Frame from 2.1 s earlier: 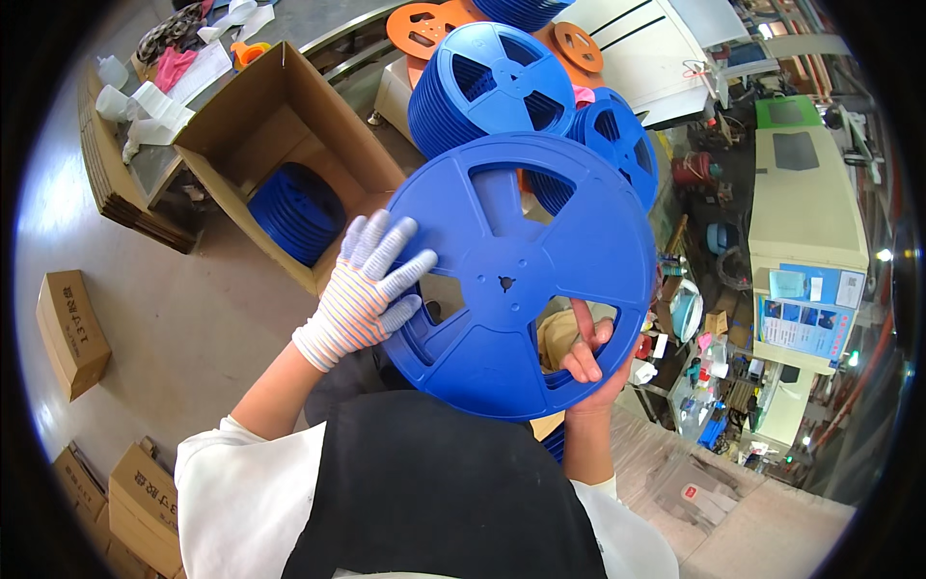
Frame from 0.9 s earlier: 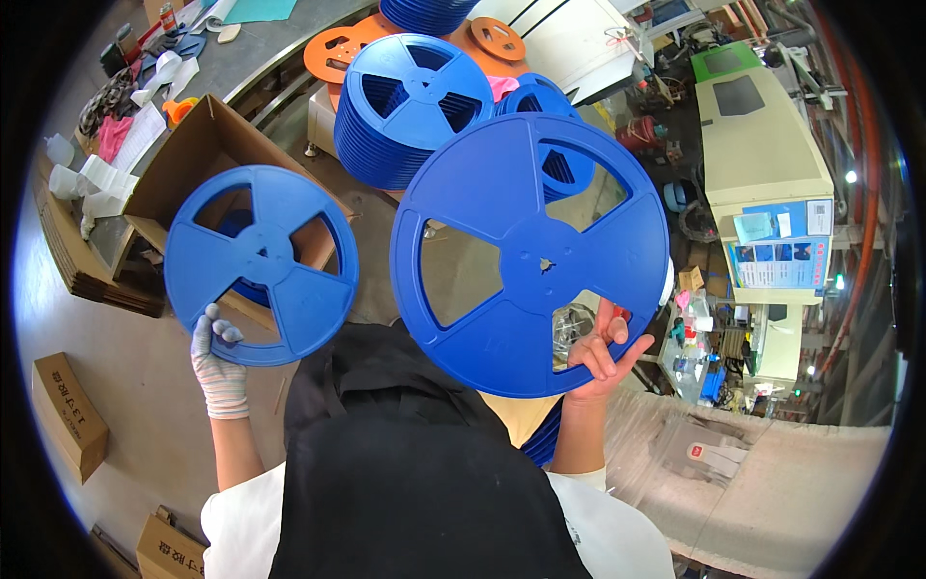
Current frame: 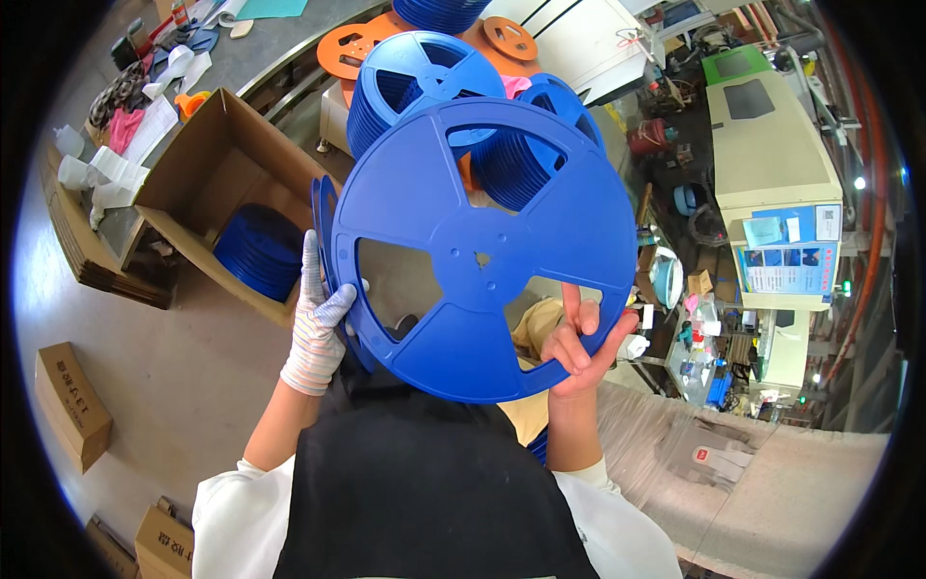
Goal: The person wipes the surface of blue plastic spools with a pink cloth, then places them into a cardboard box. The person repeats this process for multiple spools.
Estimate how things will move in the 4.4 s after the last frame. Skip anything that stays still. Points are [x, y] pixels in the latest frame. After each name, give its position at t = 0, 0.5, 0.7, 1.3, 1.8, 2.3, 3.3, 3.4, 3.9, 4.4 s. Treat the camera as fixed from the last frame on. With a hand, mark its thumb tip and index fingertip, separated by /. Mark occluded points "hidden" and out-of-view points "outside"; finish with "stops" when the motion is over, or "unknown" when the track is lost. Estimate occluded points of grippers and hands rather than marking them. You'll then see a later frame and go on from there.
blue plastic spool: [483, 259] [477, 259] [475, 258] [451, 253] [455, 255] [394, 256] [418, 302] stops
blue plastic spool: [330, 261] [324, 259] [331, 265] [342, 281] [336, 274] [442, 237] [406, 294] stops
left hand: [354, 289]/[315, 237] [346, 297]/[305, 239] [343, 295]/[305, 240] [341, 291]/[313, 245] [337, 294]/[305, 242] [312, 259]/[322, 288] [385, 293]/[351, 236] [440, 303]/[404, 237] [430, 262]/[414, 262] [463, 261]/[421, 215]
right hand: [638, 316]/[589, 332] [631, 311]/[583, 322] [635, 311]/[581, 318] [626, 308]/[560, 303] [617, 299]/[568, 316] [538, 293]/[516, 306] [525, 318]/[521, 310] [518, 320]/[516, 312] [523, 322]/[511, 318] [511, 329]/[510, 323]

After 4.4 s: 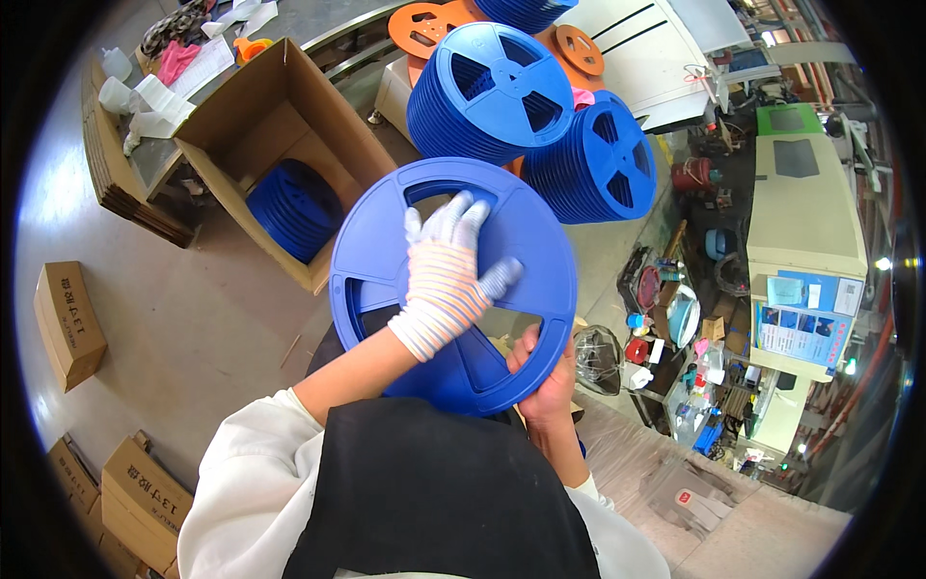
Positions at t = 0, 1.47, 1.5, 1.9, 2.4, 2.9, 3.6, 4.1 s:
blue plastic spool: [457, 295] [458, 296] [461, 296] [462, 308] [459, 310] [462, 312] [478, 294] [481, 290]
blue plastic spool: [453, 282] [451, 282] [457, 284] [461, 298] [457, 297] [459, 299] [486, 283] [482, 287]
left hand: [514, 261]/[483, 207] [488, 276]/[502, 233] [476, 265]/[487, 221] [447, 364]/[472, 334] [428, 349]/[449, 319] [426, 386]/[455, 370] [388, 389]/[407, 352] [398, 276]/[408, 231]
right hand: [545, 337]/[546, 332] [555, 333]/[547, 341] [559, 333]/[550, 342] [562, 337]/[552, 349] [556, 336]/[549, 346] [560, 335]/[551, 344] [577, 330]/[567, 337] [588, 333]/[582, 332]

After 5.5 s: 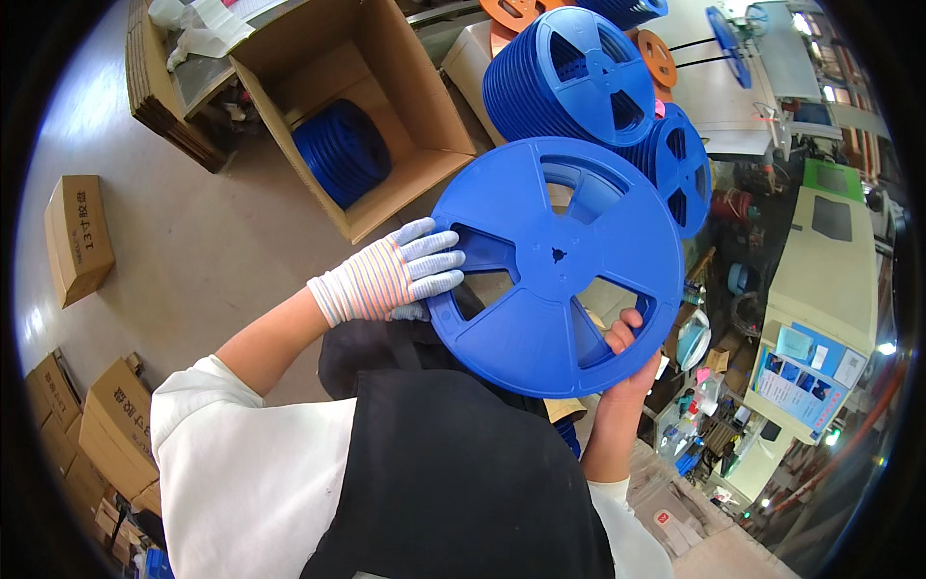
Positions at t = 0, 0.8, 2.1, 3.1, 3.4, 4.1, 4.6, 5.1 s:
blue plastic spool: [547, 263] [584, 301] [589, 276] [556, 276] [556, 279] [554, 275] [563, 292] [558, 275]
blue plastic spool: [558, 256] [399, 186] [511, 255] [522, 273] [521, 275] [531, 273] [563, 274] [550, 239]
left hand: [430, 312]/[461, 280] [326, 270]/[335, 240] [390, 295]/[415, 261] [565, 250]/[546, 242] [564, 262]/[543, 241] [509, 190]/[541, 173] [328, 172]/[392, 152] [414, 240]/[430, 230]
right hand: [653, 322]/[645, 313] [645, 309]/[650, 288] [649, 320]/[629, 290] [633, 347]/[623, 295] [630, 345]/[621, 297] [636, 345]/[626, 298] [651, 344]/[636, 307] [647, 316]/[633, 279]

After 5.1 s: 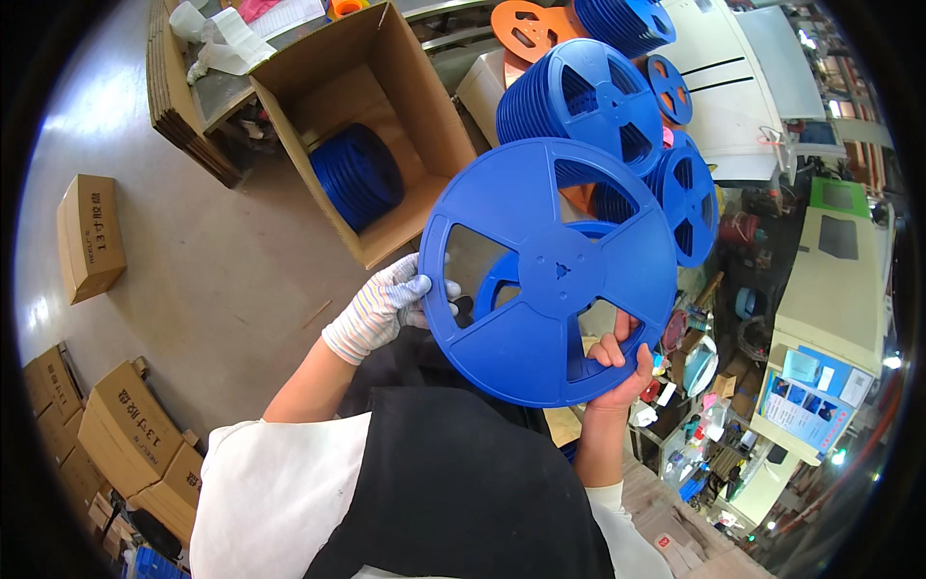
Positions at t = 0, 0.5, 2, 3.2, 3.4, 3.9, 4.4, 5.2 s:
blue plastic spool: [564, 307] [585, 303] [590, 287] [565, 496] [567, 515] [566, 525] [573, 518] [580, 459]
blue plastic spool: [558, 271] [528, 243] [371, 176] stops
left hand: [428, 273]/[444, 263] [396, 268]/[412, 250] [397, 201]/[392, 185] [492, 348]/[492, 337] [517, 425]/[521, 417] [535, 474]/[550, 467] [539, 461]/[544, 459] [542, 448]/[546, 442]
right hand: [648, 347]/[636, 311] [653, 326]/[619, 302] [663, 369]/[654, 364] [549, 515]/[555, 506] [554, 532]/[559, 525] [549, 551]/[549, 544] [552, 545]/[546, 540] [548, 469]/[565, 469]

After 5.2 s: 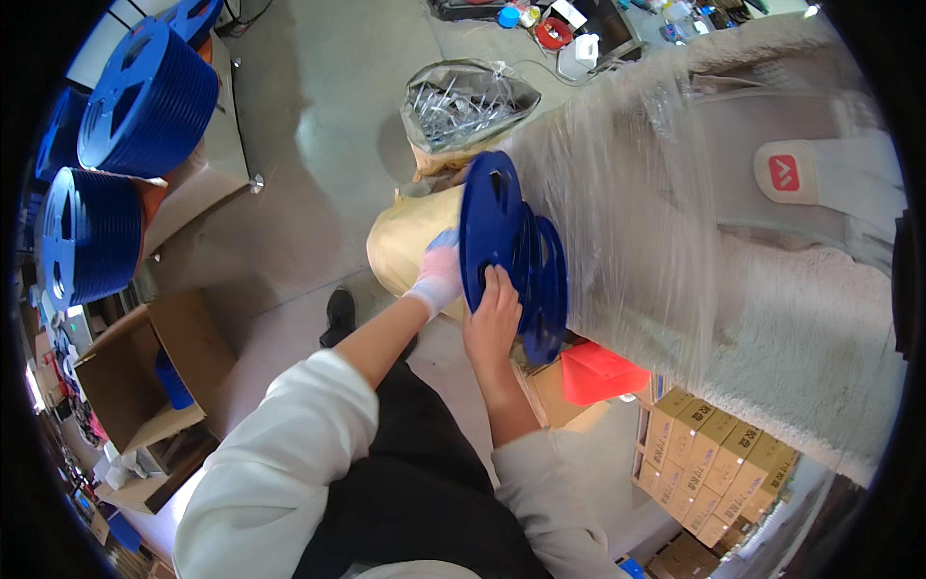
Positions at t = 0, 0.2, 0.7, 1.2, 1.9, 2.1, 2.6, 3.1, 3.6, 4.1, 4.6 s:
blue plastic spool: [492, 232] [505, 232] [496, 220] [511, 210] hidden hidden hidden hidden hidden hidden hidden
small stack of blue plastic spools: [194, 17] [194, 17] [194, 17] [194, 17] [185, 26] [191, 30] outside outside outside outside hidden
pink cloth: [132, 78] [132, 78] [132, 78] [132, 78] [132, 78] [132, 78] [132, 78] [132, 78] [151, 91] [144, 66] hidden
left hand: [465, 273]/[467, 258] [353, 328]/[350, 303] [279, 416]/[272, 407] [206, 304]/[206, 299] [256, 295]/[268, 297] [273, 261]/[288, 265] [252, 258]/[264, 254] [103, 259]/[98, 255] [156, 66]/[152, 82] [132, 74]/[129, 70] unknown
right hand: [476, 299]/[491, 270] [494, 293]/[519, 264] [491, 262]/[495, 245] [543, 243]/[566, 217] [244, 20]/[227, 17] [248, 19]/[236, 22] [282, 1]/outside outside [335, 17]/[348, 17] outside/[338, 3] outside

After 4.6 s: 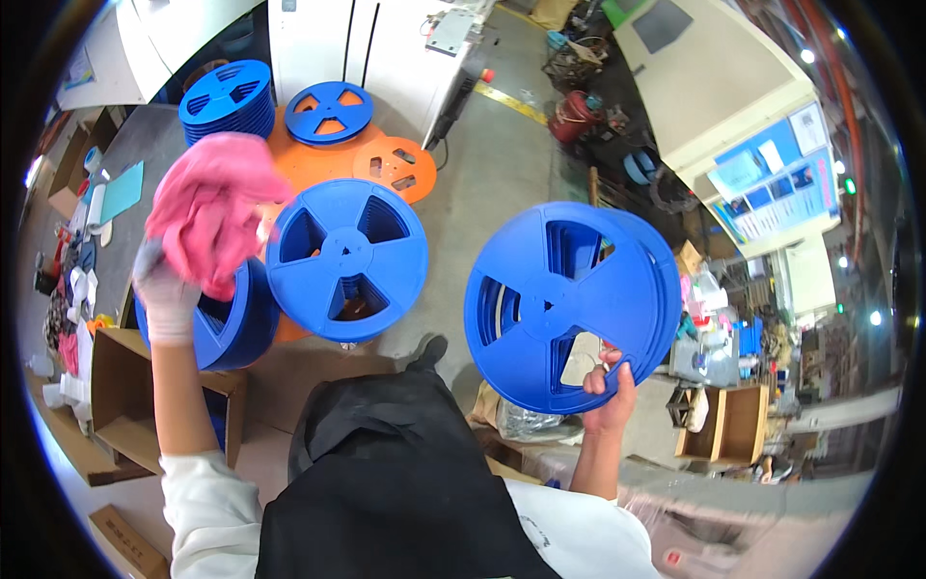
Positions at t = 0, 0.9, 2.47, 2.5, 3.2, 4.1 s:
small stack of blue plastic spools: [561, 305] outside [148, 554] [148, 551] [150, 543] [198, 571]
pink cloth: [214, 210] [260, 519] [171, 478] [166, 478] [172, 506] [208, 570]
left hand: [194, 247]/[180, 226] [315, 553]/[300, 540] [177, 498]/[165, 482] [166, 493]/[154, 477] [200, 524]/[200, 521] [184, 558]/[187, 543]
right hand: [626, 367]/[611, 358] [476, 561]/[469, 562] [288, 562]/[294, 562] [289, 561]/[296, 561] [295, 567]/[299, 559] [292, 535]/[275, 510]

